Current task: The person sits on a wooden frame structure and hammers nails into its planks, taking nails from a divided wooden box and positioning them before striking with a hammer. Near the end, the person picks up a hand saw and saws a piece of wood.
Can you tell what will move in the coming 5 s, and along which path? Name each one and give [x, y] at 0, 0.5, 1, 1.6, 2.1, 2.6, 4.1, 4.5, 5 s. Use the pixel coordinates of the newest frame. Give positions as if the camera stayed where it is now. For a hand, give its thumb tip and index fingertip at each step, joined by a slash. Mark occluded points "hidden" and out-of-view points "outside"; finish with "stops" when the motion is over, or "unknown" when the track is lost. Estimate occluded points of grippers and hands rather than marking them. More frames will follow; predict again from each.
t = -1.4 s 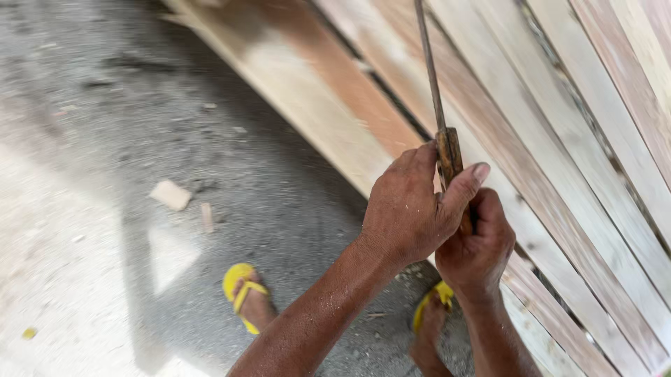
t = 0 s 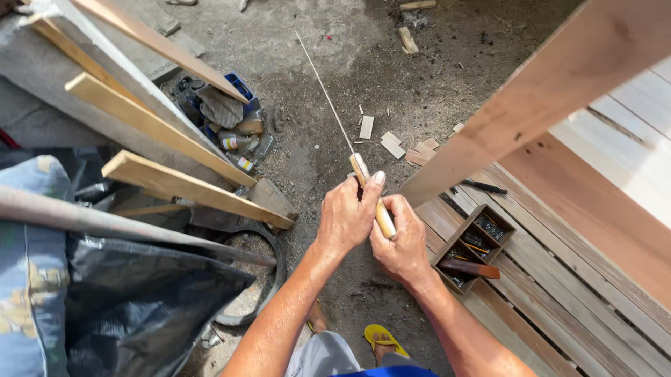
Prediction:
hand saw with wooden handle: [355, 159] [381, 13] outside outside outside [632, 25] [583, 53] [533, 94] [492, 121]
left hand: [379, 178]/[366, 196] [393, 27]/[378, 59] outside outside outside outside/[602, 15] [592, 36]/[583, 60] [527, 105]/[515, 116] [464, 154]/[461, 161]
right hand: [372, 219]/[380, 208] [378, 58]/[389, 56] outside outside outside outside/[601, 15] [604, 34]/[585, 40] [547, 83]/[532, 86] [505, 113]/[492, 115]

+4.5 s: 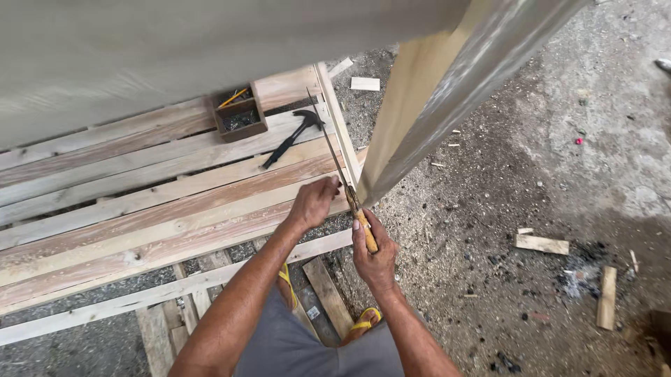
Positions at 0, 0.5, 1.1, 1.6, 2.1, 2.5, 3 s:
hand saw with wooden handle: [348, 191] [353, 192] [349, 185] [343, 179] [346, 172] stops
black claw hammer: [292, 138] [292, 138] [297, 152] [253, 183] [244, 187] stops
long pale wooden plank: [157, 176] [157, 176] [157, 176] [157, 176] [157, 176] [246, 160] [249, 154]
left hand: [338, 177]/[337, 192] [329, 143]/[324, 146] [305, 125]/[301, 116] [262, 167]/[255, 157] [327, 130]/[316, 108] [337, 135]/[326, 110] [328, 111]/[328, 106]
right hand: [357, 224]/[364, 210] [356, 217]/[362, 204] [352, 207]/[358, 192] [349, 207]/[354, 195] [348, 201]/[353, 190] stops

